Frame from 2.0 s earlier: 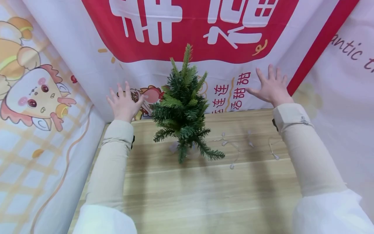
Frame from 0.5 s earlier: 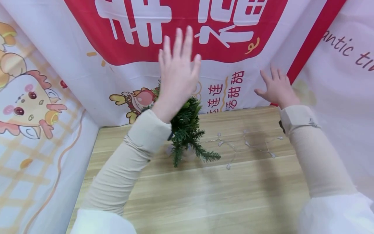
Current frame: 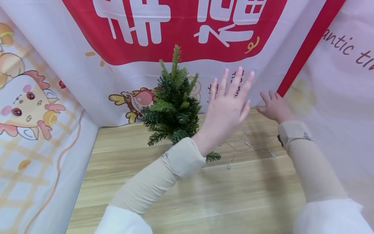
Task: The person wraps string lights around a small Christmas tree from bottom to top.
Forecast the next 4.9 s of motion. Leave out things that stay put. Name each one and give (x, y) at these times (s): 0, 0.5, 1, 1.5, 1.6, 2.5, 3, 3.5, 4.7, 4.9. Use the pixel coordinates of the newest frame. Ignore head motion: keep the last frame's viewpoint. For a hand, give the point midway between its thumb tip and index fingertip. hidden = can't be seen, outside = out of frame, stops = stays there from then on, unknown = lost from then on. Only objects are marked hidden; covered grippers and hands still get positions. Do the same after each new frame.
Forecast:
left hand: (248, 88) (259, 132) (246, 157) (236, 168) (233, 169) (234, 176) (234, 174) (240, 160) (238, 144) (239, 142)

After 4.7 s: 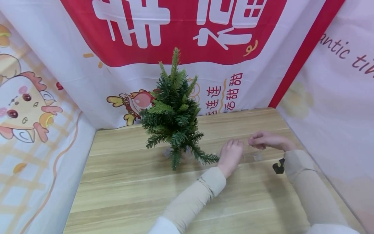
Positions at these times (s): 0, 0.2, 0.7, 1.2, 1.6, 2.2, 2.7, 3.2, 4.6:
clear globe string lights: (247, 142) (250, 142) (254, 136) (254, 135) (256, 133) (254, 131) (252, 127) (258, 125) (252, 120)
left hand: (237, 146) (238, 144) (242, 135) (240, 131) (240, 130) (239, 131) (237, 128) (250, 133) (238, 129)
right hand: (249, 145) (255, 144) (265, 139) (269, 140) (269, 142) (268, 139) (270, 130) (270, 122) (287, 106)

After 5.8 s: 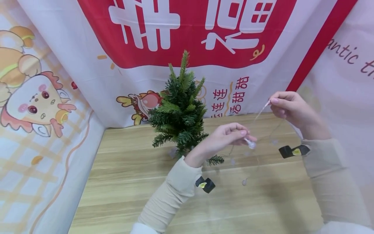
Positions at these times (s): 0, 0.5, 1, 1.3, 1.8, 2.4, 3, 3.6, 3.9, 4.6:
clear globe string lights: (253, 130) (245, 118) (239, 116) (238, 116) (243, 106) (233, 101) (232, 99) (220, 103) (216, 99) (196, 97)
left hand: (244, 132) (232, 129) (219, 129) (213, 125) (212, 121) (206, 118) (207, 117) (189, 120) (180, 119) (152, 114)
right hand: (268, 103) (283, 106) (270, 113) (266, 104) (280, 88) (271, 82) (267, 76) (276, 70) (282, 65) (252, 70)

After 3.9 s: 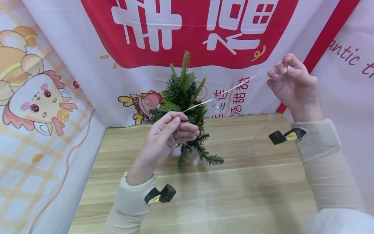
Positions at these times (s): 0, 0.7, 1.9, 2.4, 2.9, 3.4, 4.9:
clear globe string lights: (216, 99) (197, 97) (190, 85) (188, 75) (191, 66) (188, 64) (174, 47)
left hand: (181, 119) (153, 113) (148, 109) (145, 104) (133, 98) (131, 101) (126, 90)
right hand: (283, 66) (252, 71) (263, 40) (256, 28) (253, 30) (257, 13) outside

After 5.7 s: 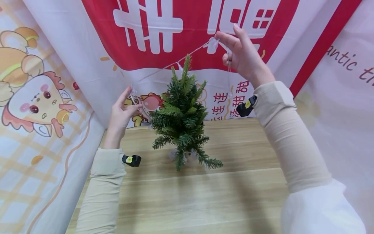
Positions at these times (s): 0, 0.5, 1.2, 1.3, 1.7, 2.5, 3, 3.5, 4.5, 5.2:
clear globe string lights: hidden (196, 66) (201, 76) (201, 76) (206, 79) (211, 79) (213, 80) (214, 80) (219, 84) (228, 86)

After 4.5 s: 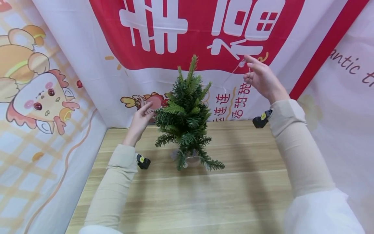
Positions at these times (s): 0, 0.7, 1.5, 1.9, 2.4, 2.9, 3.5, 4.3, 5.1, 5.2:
clear globe string lights: (223, 84) (232, 86) (234, 96) (231, 101) (229, 100) (225, 98) (219, 92) (211, 91) (207, 81) (206, 79)
left hand: (150, 107) (142, 102) (146, 96) (153, 95) (162, 95) (175, 91) (195, 87) (196, 91) (190, 87) (188, 87)
right hand: (242, 59) (264, 60) (276, 79) (270, 83) (261, 83) (245, 82) (229, 81) (218, 77) (222, 62) (228, 56)

